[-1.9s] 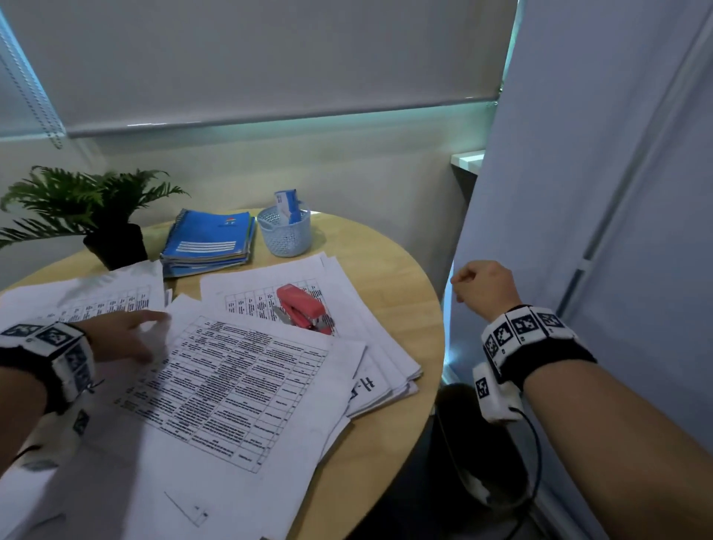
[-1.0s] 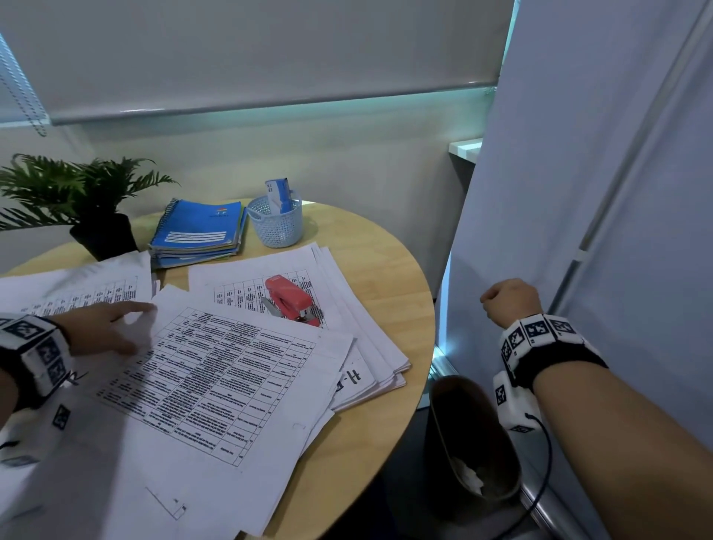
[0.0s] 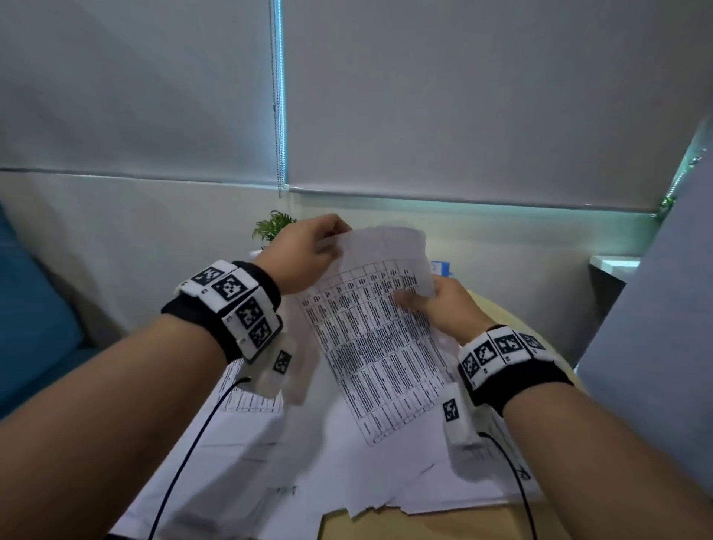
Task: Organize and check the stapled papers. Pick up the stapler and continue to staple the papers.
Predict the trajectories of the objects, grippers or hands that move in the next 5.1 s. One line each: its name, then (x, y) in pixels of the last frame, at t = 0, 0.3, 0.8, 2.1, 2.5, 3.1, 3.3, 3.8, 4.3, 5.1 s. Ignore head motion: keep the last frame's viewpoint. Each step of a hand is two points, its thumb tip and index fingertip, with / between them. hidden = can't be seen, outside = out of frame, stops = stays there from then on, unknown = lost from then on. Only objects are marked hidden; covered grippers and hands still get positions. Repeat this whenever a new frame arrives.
red stapler: hidden hidden hidden hidden hidden hidden hidden (453, 374) (456, 324) (425, 319)
printed paper set marked H.R: (373, 351) (375, 286) (363, 285) (340, 317) (340, 316) (345, 382) (351, 390) (350, 396) (349, 396) (343, 396)
left hand: (337, 242)/(349, 230) (301, 220)/(271, 206) (312, 282)/(303, 258) (265, 294)/(238, 270) (252, 294)/(244, 285) (355, 310)/(369, 288) (355, 320)/(380, 301) (362, 322)/(381, 313) stops
right hand: (391, 292)/(403, 294) (416, 244)/(421, 236) (407, 266)/(414, 262) (419, 293)/(425, 283) (427, 296)/(430, 284) (395, 336)/(390, 325) (393, 340)/(393, 334) (438, 376)/(454, 363) (442, 298)/(451, 313) (431, 287)/(434, 297)

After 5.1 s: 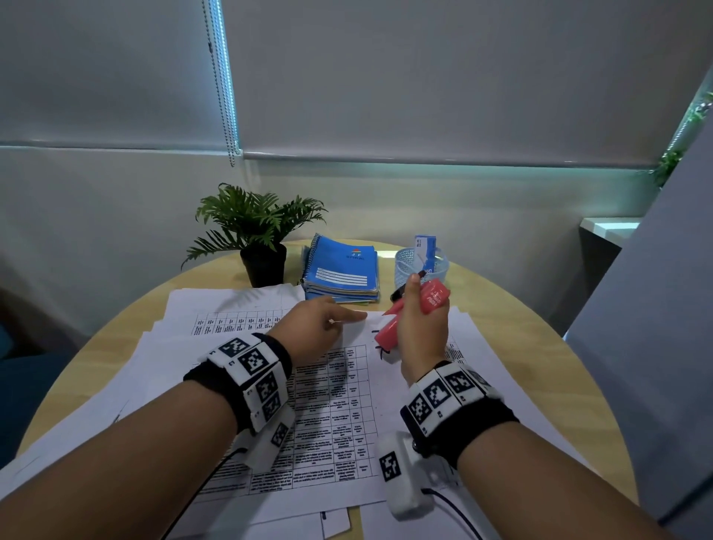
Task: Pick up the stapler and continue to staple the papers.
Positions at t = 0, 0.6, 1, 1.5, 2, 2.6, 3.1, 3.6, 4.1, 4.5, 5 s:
red stapler: (412, 313) (411, 315) (416, 312) (437, 329) (434, 350) (469, 367) (347, 366) (356, 366) (357, 371) (351, 359) (443, 364)
printed paper set marked H.R: (317, 412) (311, 420) (308, 417) (314, 341) (358, 380) (424, 355) stops
unmarked printed paper set: (228, 320) (228, 320) (228, 320) (228, 320) (228, 320) (228, 320) (228, 320) (235, 421) (222, 415) (246, 396) (356, 461)
left hand: (337, 318)/(365, 310) (343, 325)/(371, 313) (345, 322)/(351, 315) (279, 239)/(282, 241) (286, 269)/(283, 270) (254, 392)/(262, 375) (259, 384)/(258, 376) (237, 354)/(230, 301) (213, 283)/(206, 281) (223, 223)/(220, 227) (271, 296)/(277, 288)
right hand: (418, 274)/(422, 283) (420, 278)/(407, 296) (424, 272)/(409, 289) (432, 283)/(422, 302) (419, 302)/(413, 331) (437, 324)/(465, 348) (305, 335)/(329, 364) (317, 340)/(351, 344) (313, 343)/(341, 369) (320, 317)/(320, 335) (398, 317)/(406, 348)

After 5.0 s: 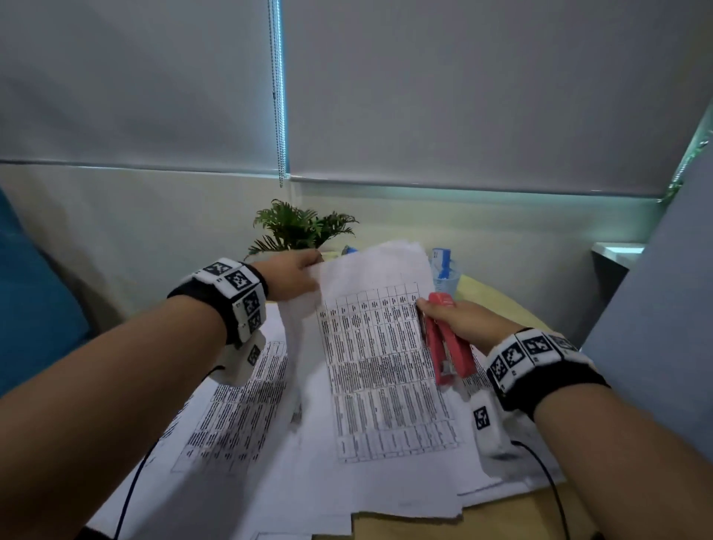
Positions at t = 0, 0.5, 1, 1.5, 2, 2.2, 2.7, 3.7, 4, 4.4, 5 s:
red stapler: (448, 340) (427, 367) (389, 370) (359, 350) (348, 344) (342, 335) (352, 351) (430, 347) (441, 351) (456, 358) (456, 358)
unmarked printed paper set: (379, 379) (400, 410) (376, 399) (376, 399) (376, 399) (376, 399) (376, 399) (376, 399) (395, 395) (368, 389) (367, 392)
left hand: (317, 279)/(321, 274) (316, 341)/(321, 303) (280, 344)/(286, 342) (320, 363)/(319, 349) (315, 362)/(332, 338) (315, 362)/(332, 344) (313, 357)/(330, 341) (315, 343)/(312, 322) (325, 328)/(317, 314) (323, 321)/(331, 314) (329, 310)/(328, 313)
right hand: (413, 300)/(419, 328) (387, 342)/(412, 355) (381, 369)/(384, 349) (356, 337)/(359, 332) (349, 341)/(352, 333) (344, 341)/(349, 333) (347, 347)/(347, 334) (420, 341)/(432, 343) (400, 316)/(411, 318) (345, 329)/(350, 337) (341, 326)/(341, 338)

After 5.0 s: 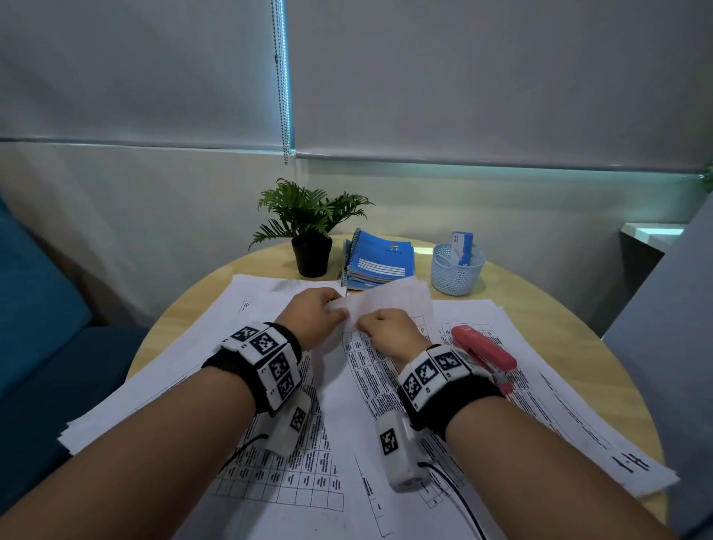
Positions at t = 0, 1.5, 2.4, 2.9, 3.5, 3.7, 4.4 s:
red stapler: (483, 352) (483, 352) (483, 352) (483, 352) (483, 352) (485, 359) (395, 336)
unmarked printed paper set: (392, 401) (417, 415) stops
left hand: (345, 304)/(343, 307) (347, 352)/(347, 338) (335, 362)/(335, 342) (323, 362)/(316, 339) (354, 363)/(350, 328) (353, 356)/(357, 333) (350, 359)/(361, 345)
right hand: (357, 320)/(359, 335) (422, 311)/(424, 303) (702, 428)/(692, 424) outside/(708, 430) (535, 337)/(535, 336) (474, 350)/(488, 338) (392, 333)/(403, 323)

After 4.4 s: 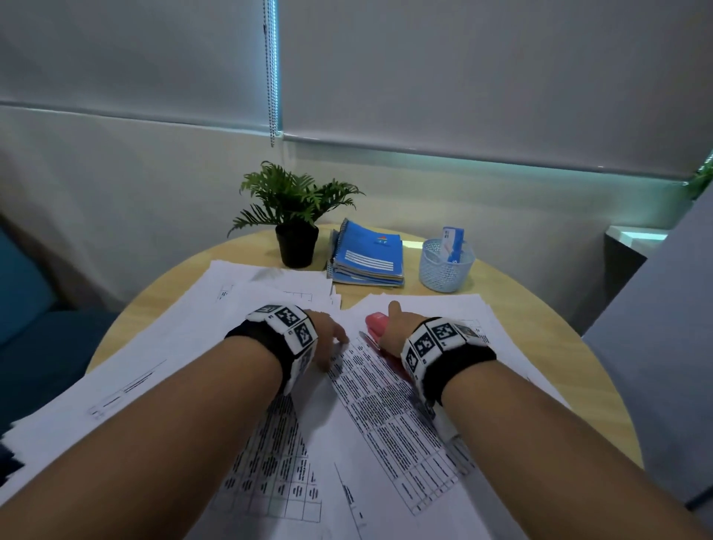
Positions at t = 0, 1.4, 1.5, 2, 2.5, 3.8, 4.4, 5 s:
red stapler: (381, 334) (384, 342) (386, 343) (415, 347) (468, 338) stops
unmarked printed paper set: (396, 418) (396, 418) (396, 418) (396, 418) (409, 416) (393, 404) stops
left hand: (333, 356)/(345, 342) (335, 350)/(353, 338) (336, 352)/(350, 346) (339, 356)/(351, 338) (340, 356)/(329, 310) (353, 281)/(346, 295) (361, 280)/(357, 286) (360, 283)/(342, 293)
right hand: (378, 330)/(389, 320) (379, 338)/(383, 327) (379, 344)/(387, 331) (407, 339)/(409, 330) (435, 303)/(450, 293) (374, 301)/(375, 305) stops

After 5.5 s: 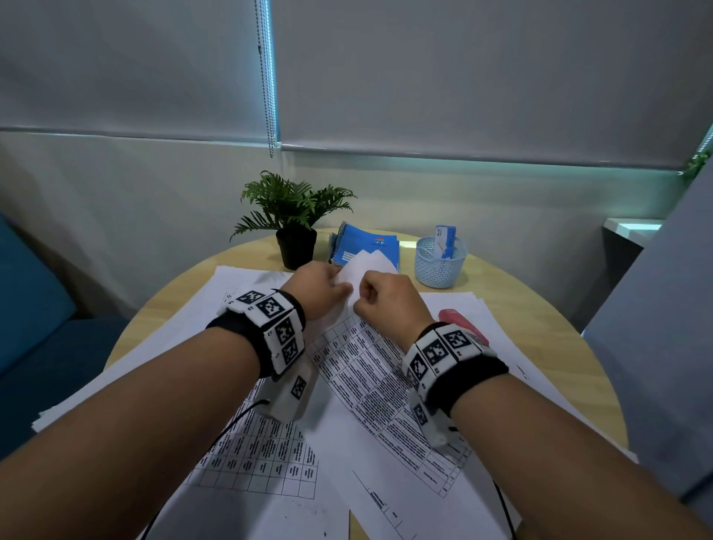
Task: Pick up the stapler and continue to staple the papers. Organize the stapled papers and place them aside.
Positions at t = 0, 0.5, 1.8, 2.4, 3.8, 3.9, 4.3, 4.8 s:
unmarked printed paper set: (384, 395) (387, 410) (371, 419) (371, 419) (382, 220) (379, 232) (374, 249) (341, 255)
left hand: (351, 280)/(342, 285) (344, 301)/(329, 311) (322, 364)/(334, 333) (324, 358)/(339, 330) (311, 172)/(293, 161) (320, 193)/(293, 172) (320, 231)/(306, 218) (319, 209)/(326, 202)
right hand: (361, 302)/(365, 301) (367, 272)/(368, 275) (682, 435)/(662, 423) (663, 401)/(651, 401) (440, 176)/(456, 169) (431, 193)/(456, 182) (418, 239)/(430, 230) (408, 205)/(418, 193)

